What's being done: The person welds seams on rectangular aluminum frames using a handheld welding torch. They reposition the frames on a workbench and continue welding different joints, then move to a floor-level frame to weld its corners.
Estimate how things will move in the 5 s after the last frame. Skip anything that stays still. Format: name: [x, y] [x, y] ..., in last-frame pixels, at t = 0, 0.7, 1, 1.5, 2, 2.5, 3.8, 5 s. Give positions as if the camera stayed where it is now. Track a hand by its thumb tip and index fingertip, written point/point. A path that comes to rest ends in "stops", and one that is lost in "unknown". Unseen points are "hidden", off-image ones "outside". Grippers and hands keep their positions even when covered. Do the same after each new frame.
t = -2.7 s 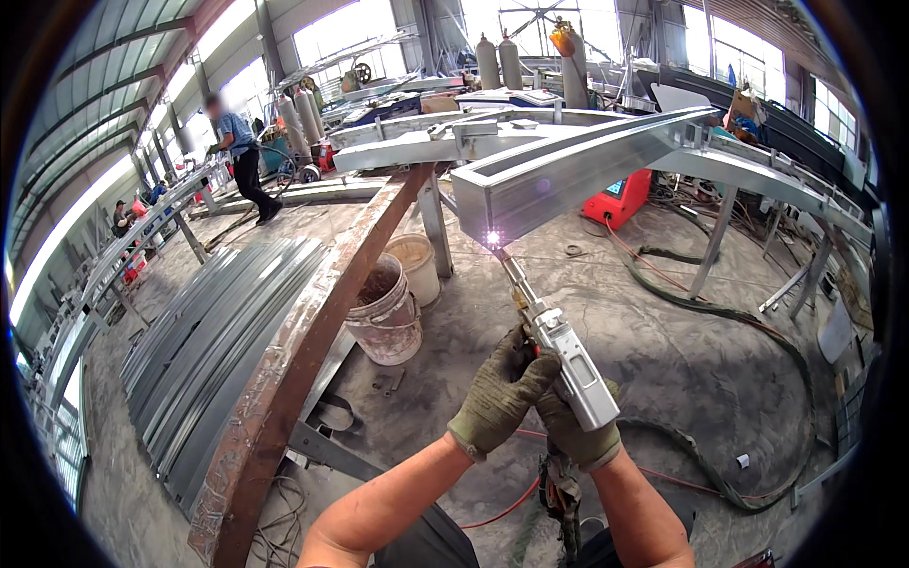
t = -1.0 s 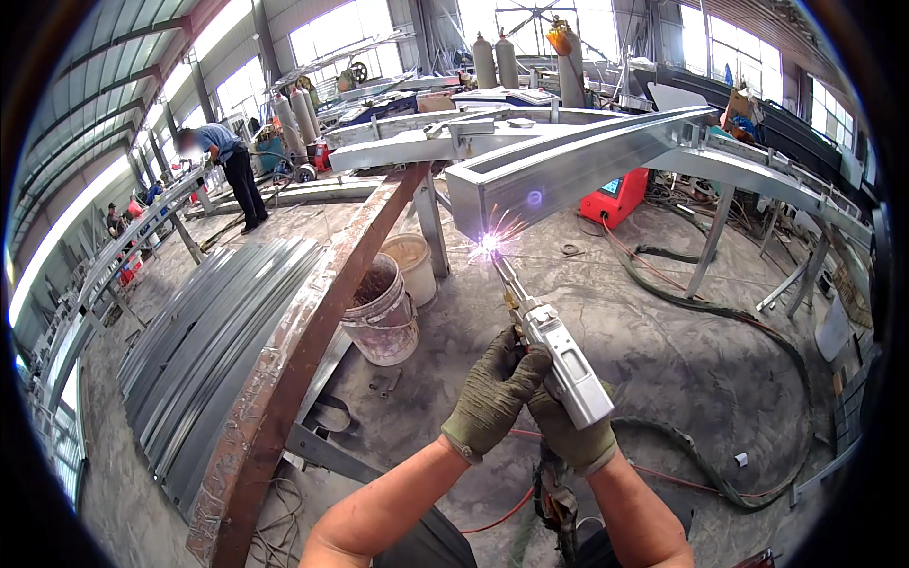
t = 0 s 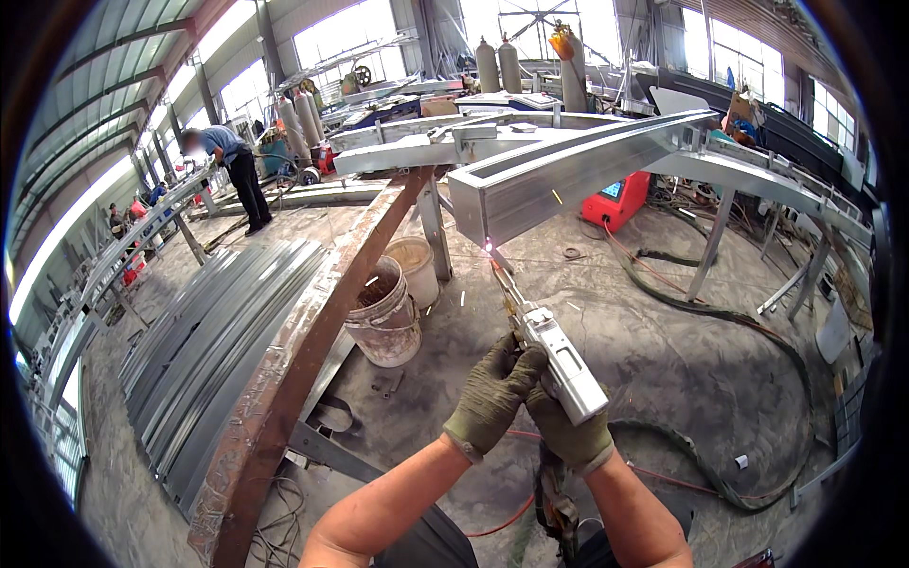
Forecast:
white handheld welding torch: [551, 351] [557, 344] [555, 342] [553, 345] [649, 293] [637, 311] [796, 281] [669, 313]
long rectangular aluminum frame: [587, 163] [587, 163] [587, 163] [587, 163] [587, 163] [609, 156] [632, 164] [555, 129]
left hand: [539, 349]/[541, 334] [544, 341]/[540, 319] [545, 340]/[539, 317] [542, 345]/[533, 319] [574, 332]/[554, 264] [543, 215]/[558, 171] [540, 244]/[513, 281] [709, 234]/[577, 332]
right hand: [528, 391]/[533, 379] [527, 382]/[532, 361] [525, 379]/[532, 366] [523, 383]/[529, 373] [610, 329]/[620, 312] [612, 335]/[618, 325] [788, 308]/[787, 318] [729, 417]/[678, 364]

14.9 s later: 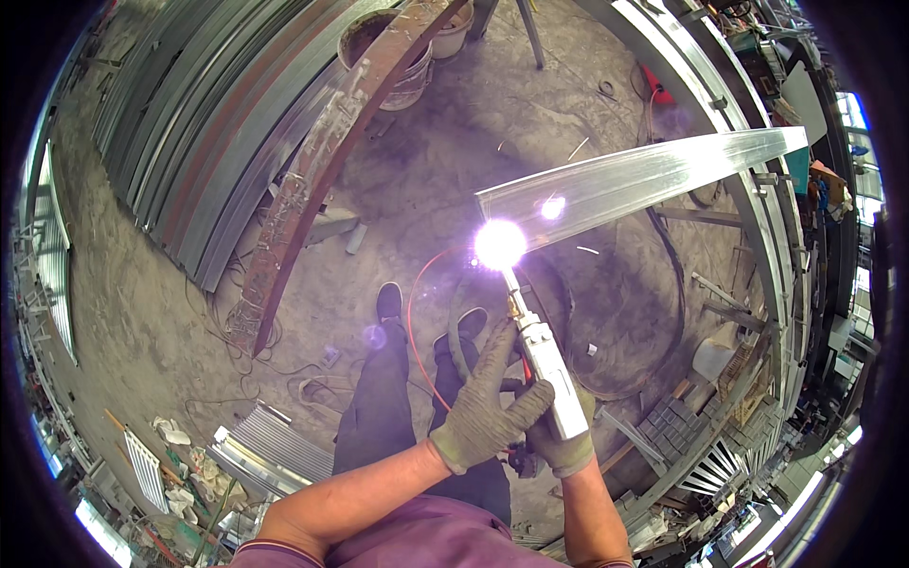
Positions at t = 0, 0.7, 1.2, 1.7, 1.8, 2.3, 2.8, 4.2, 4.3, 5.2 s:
white handheld welding torch: [545, 362] [552, 380] [549, 373] [547, 363] [546, 361] [544, 361] [544, 365] stops
left hand: [554, 392]/[514, 316] [555, 410]/[520, 334] [549, 399]/[516, 326] [548, 392]/[512, 318] [548, 390]/[513, 317] [546, 387]/[510, 316] [546, 392]/[511, 321] [543, 392]/[510, 320] [543, 392]/[510, 321] [540, 399]/[511, 329]

